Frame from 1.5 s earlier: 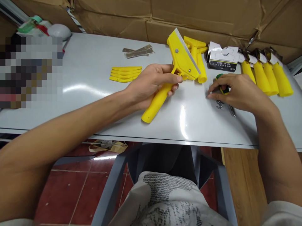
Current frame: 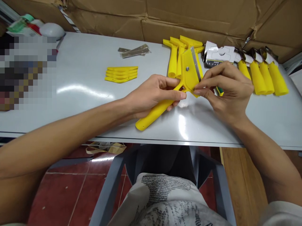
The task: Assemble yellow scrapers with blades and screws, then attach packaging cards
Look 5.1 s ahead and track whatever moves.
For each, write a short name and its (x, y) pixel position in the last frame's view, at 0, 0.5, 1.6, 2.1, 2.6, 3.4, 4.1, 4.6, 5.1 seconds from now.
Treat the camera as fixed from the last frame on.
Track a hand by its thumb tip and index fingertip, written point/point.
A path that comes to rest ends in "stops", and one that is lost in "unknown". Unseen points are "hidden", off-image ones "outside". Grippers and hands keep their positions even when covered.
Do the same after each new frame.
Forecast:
yellow scraper with metal blade: (178, 89) (178, 87) (180, 88) (176, 98) (162, 92) (164, 92) (164, 92) (172, 86) (170, 88)
green and yellow screwdriver: (220, 92) (220, 92) (220, 92) (220, 92) (220, 92) (224, 63) (218, 50) (215, 35) (216, 49)
left hand: (196, 99)/(184, 100) (195, 100)/(184, 101) (187, 97)/(186, 99) (179, 99)/(183, 96) (177, 93)/(171, 94) (177, 97)/(172, 98) (176, 96)/(173, 97) (184, 89)/(180, 92) (184, 87)/(182, 94)
right hand: (196, 85)/(194, 88) (193, 88)/(195, 83) (191, 92)/(196, 87) (190, 97)/(193, 99) (219, 79)/(211, 75) (219, 65)/(243, 39) (210, 53)/(236, 1) (204, 58)/outside (200, 75)/(223, 19)

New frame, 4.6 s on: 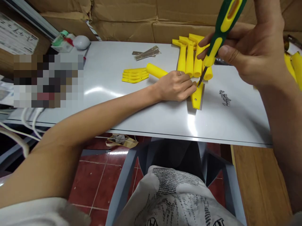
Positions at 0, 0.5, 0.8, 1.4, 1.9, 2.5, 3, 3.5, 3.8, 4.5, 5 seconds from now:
green and yellow screwdriver: (219, 35) (223, 46) (223, 45) (227, 37) (225, 37) (229, 41) (229, 37) (228, 36) (226, 38) (229, 47) (233, 39)
right hand: (210, 57)/outside (206, 73)/(230, 16) (214, 74)/(254, 12) (220, 67)/outside (223, 74)/outside (207, 71)/outside (221, 71)/outside (234, 62)/outside (232, 73)/outside (217, 62)/(254, 19) (222, 64)/(296, 8)

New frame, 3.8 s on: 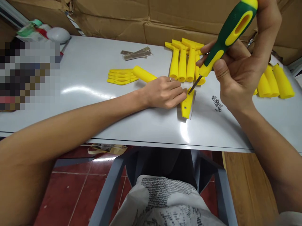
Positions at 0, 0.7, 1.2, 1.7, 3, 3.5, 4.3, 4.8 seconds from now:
green and yellow screwdriver: (223, 42) (225, 53) (229, 45) (213, 53) (217, 53) (220, 51) (226, 47) (222, 46)
right hand: (229, 79)/outside (212, 67)/(253, 25) (217, 69)/(293, 17) unknown

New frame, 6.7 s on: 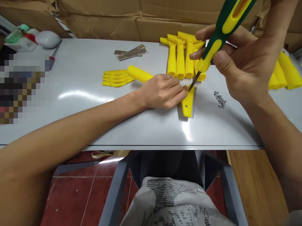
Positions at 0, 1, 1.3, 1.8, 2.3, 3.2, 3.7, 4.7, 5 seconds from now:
green and yellow screwdriver: (220, 35) (240, 25) (229, 34) (222, 39) (221, 41) (218, 45) (217, 41) stops
right hand: (210, 58)/outside (234, 46)/outside (236, 65)/outside (220, 58)/outside (229, 69)/outside unknown

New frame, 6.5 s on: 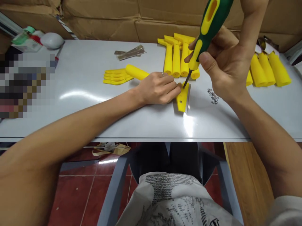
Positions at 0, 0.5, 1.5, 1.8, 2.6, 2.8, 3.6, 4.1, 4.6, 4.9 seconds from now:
yellow scraper with metal blade: (164, 87) (163, 86) (164, 86) (163, 86) (164, 86) (167, 88) (168, 91) stops
green and yellow screwdriver: (206, 36) (205, 46) (205, 47) (209, 47) (206, 44) (205, 45) (208, 45) (210, 45) (208, 46) (210, 44)
left hand: (180, 89)/(172, 91) (178, 90)/(173, 92) (180, 89)/(173, 93) (180, 89)/(173, 93) (181, 88)/(175, 93) (183, 96)/(180, 94) (180, 99)/(181, 93) stops
right hand: (215, 70)/outside (207, 58)/(244, 12) (195, 56)/outside (192, 52)/outside (211, 55)/(241, 9) (208, 65)/(231, 6) (209, 69)/(244, 7) (209, 65)/(232, 8) (208, 68)/(245, 18) (212, 65)/(229, 11)

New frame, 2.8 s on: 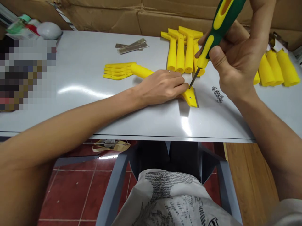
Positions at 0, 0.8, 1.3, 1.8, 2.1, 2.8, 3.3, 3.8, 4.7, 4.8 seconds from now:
green and yellow screwdriver: (215, 36) (216, 38) (220, 36) (217, 39) (219, 36) (215, 36) (208, 46) (210, 45) (213, 44) (214, 43)
right hand: (217, 59)/outside (216, 64)/outside (217, 59)/outside (216, 63)/(262, 6) (221, 60)/outside (221, 52)/outside (203, 60)/(220, 20) unknown

